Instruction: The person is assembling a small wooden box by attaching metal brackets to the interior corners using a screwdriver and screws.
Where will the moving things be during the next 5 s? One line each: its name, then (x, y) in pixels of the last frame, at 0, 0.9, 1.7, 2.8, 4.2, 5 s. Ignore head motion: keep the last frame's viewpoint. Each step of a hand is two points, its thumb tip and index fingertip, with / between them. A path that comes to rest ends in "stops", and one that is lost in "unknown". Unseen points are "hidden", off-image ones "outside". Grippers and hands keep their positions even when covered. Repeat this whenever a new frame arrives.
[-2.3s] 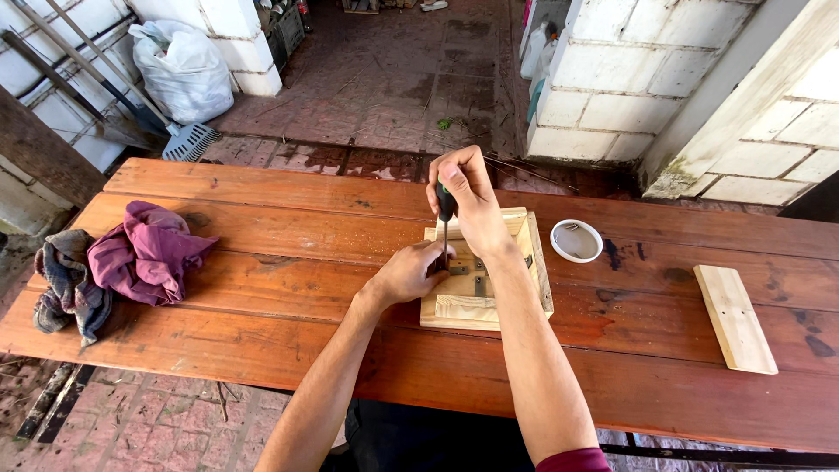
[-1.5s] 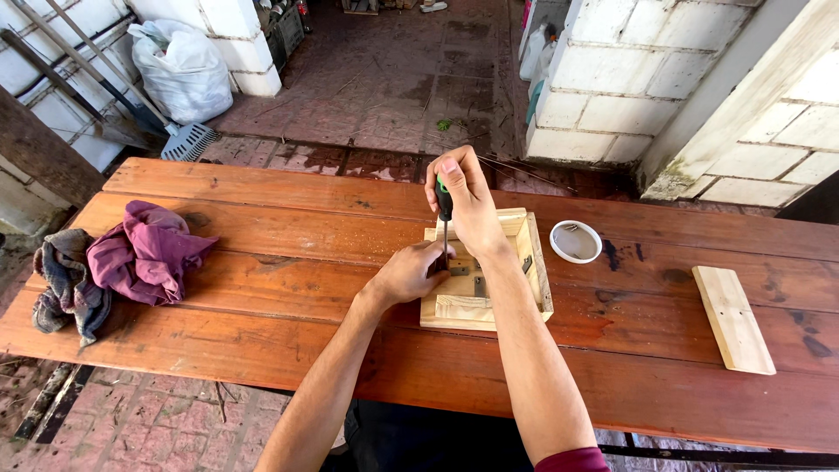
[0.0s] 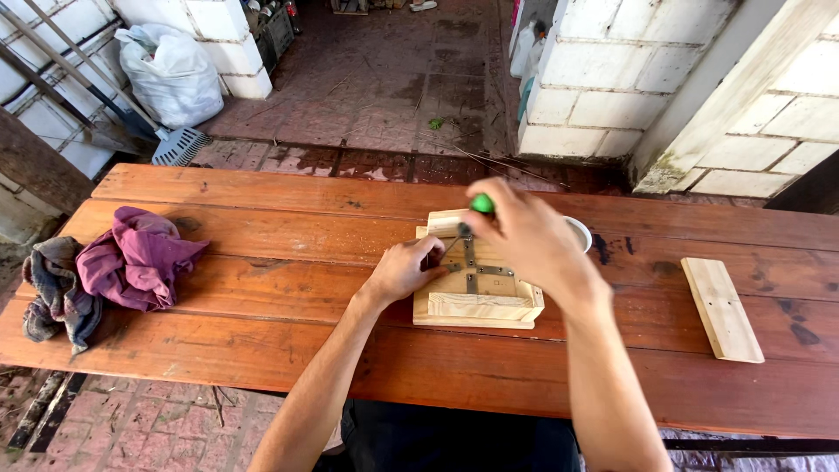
black and green screwdriver: (468, 224) (612, 308) (626, 286) stops
metal L-bracket: (450, 267) (451, 266) (449, 266) (433, 270) (383, 243) (354, 229)
left hand: (443, 272)/(440, 254) (448, 270)/(446, 261) (449, 271)/(451, 252) (445, 241)/(455, 223) (390, 237)/(386, 228) (340, 229)/(350, 227)
right hand: (469, 220)/(470, 202) (599, 340)/(617, 351) (576, 305)/(585, 309) (451, 248)/(453, 242) (526, 221)/(527, 216) (527, 219)/(527, 209)

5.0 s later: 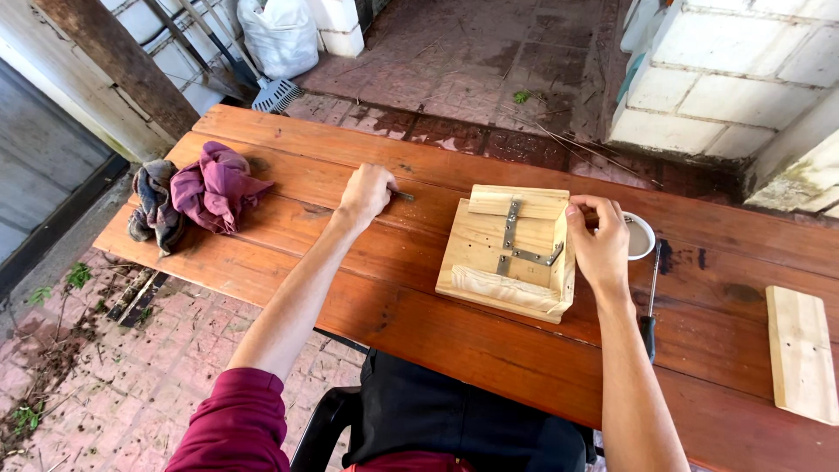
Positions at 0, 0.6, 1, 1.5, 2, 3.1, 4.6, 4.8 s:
black and green screwdriver: (652, 309) (652, 309) (652, 309) (635, 304) (623, 301) (485, 259) (489, 267) (482, 268)
left hand: (388, 192)/(397, 192) (432, 194)/(448, 164) (488, 215)/(489, 200) (469, 235)/(467, 218) (479, 218)/(489, 202) stops
right hand: (571, 210)/(574, 199) (572, 213)/(574, 204) (555, 226)/(578, 195) (563, 221)/(567, 206) (617, 317)/(656, 316) (525, 291)/(526, 280) (517, 309)/(525, 289) (514, 315)/(526, 282)

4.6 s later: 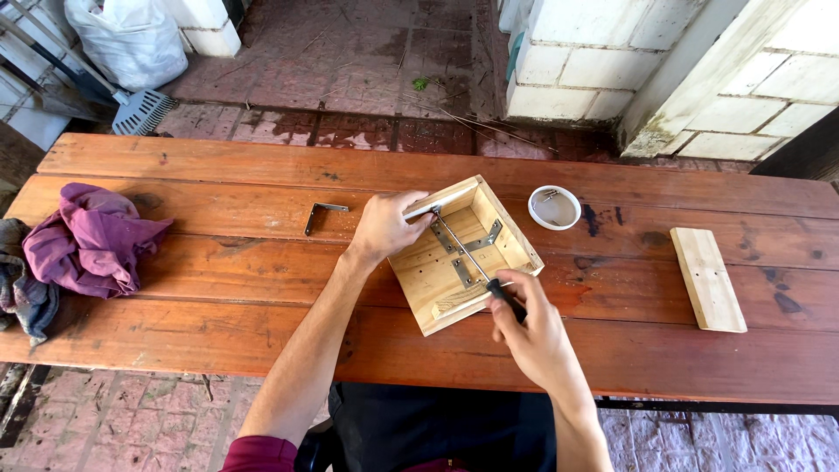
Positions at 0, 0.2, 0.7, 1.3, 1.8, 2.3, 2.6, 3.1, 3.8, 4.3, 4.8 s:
left hand: (431, 215)/(431, 195) (432, 216)/(428, 200) (438, 219)/(422, 213) (438, 218)/(427, 209) (441, 221)/(433, 202) (439, 219)/(425, 210) stops
right hand: (496, 303)/(497, 280) (497, 310)/(497, 273) (489, 310)/(498, 298) (484, 314)/(494, 302) (494, 309)/(500, 300) (510, 295)/(502, 288) (493, 306)/(497, 296) (513, 297)/(507, 285) (513, 298)/(504, 277) (481, 316)/(486, 286) (506, 313)/(490, 298)

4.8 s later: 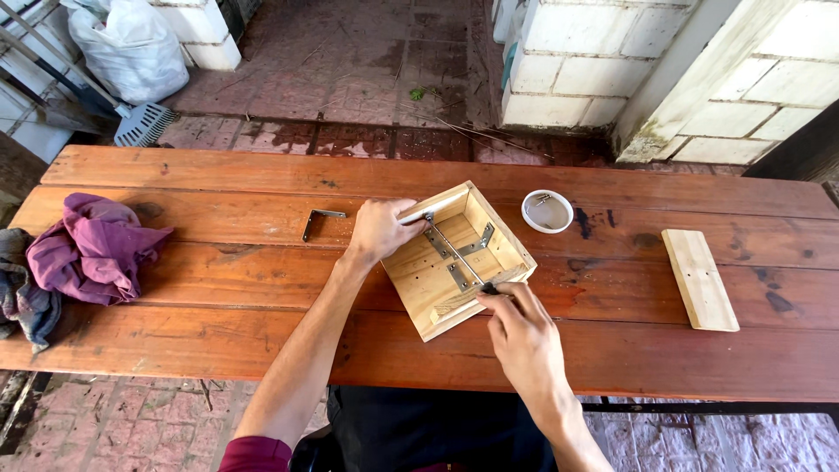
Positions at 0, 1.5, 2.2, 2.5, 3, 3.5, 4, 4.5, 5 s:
right hand: (498, 313)/(483, 298) (498, 301)/(498, 299) (494, 310)/(491, 299) (483, 316)/(474, 314) (498, 304)/(490, 285) (480, 311)/(501, 283) (488, 308)/(484, 293) (473, 310)/(493, 285) (485, 316)/(491, 292)

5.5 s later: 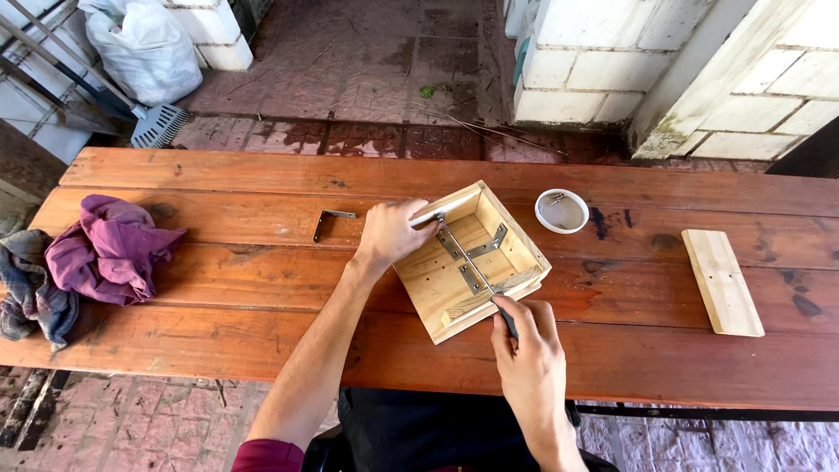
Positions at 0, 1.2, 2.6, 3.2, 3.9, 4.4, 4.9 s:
black and green screwdriver: (490, 288) (490, 284) (557, 265) stops
left hand: (437, 223)/(423, 218) (440, 220)/(447, 221) (437, 222)/(444, 219) (445, 221)/(443, 212) (446, 222)/(445, 197) stops
right hand: (498, 319)/(495, 298) (498, 322)/(512, 297) (522, 241)/(523, 236) (434, 224)/(439, 229) (469, 236)/(473, 228) (576, 207)/(582, 201) (575, 208)/(580, 205)

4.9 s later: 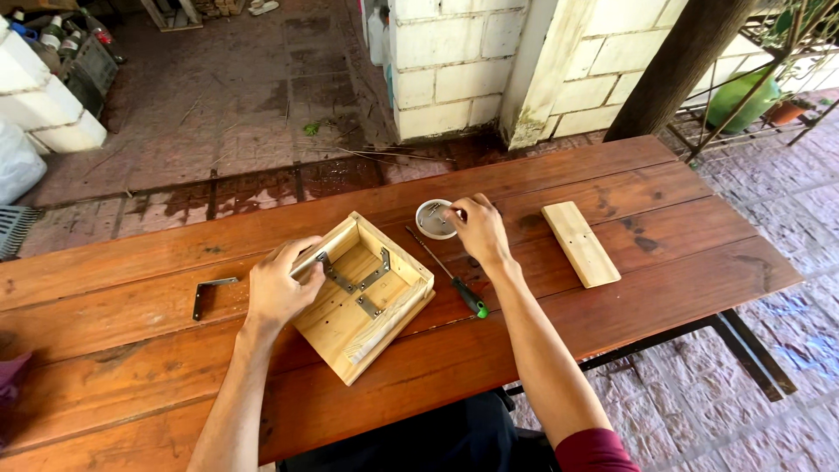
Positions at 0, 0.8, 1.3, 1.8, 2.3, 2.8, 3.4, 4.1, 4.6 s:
black and green screwdriver: (450, 275) (456, 266) (371, 300) (373, 302) (371, 303) (364, 311) (369, 306) (355, 307) (361, 310)
left hand: (320, 264)/(322, 241) (311, 273)/(314, 243) (305, 269)/(307, 242) (306, 269)/(308, 244) (307, 269)/(310, 247) (309, 263)/(308, 239) (311, 251)/(311, 242) stops
right hand: (445, 214)/(449, 210) (462, 281)/(467, 267) (389, 316)/(381, 293) (393, 316)/(385, 294) (387, 318)/(389, 281) (383, 317)/(384, 305) (388, 325)/(374, 326) (369, 324)/(364, 310) (380, 333)/(375, 295)

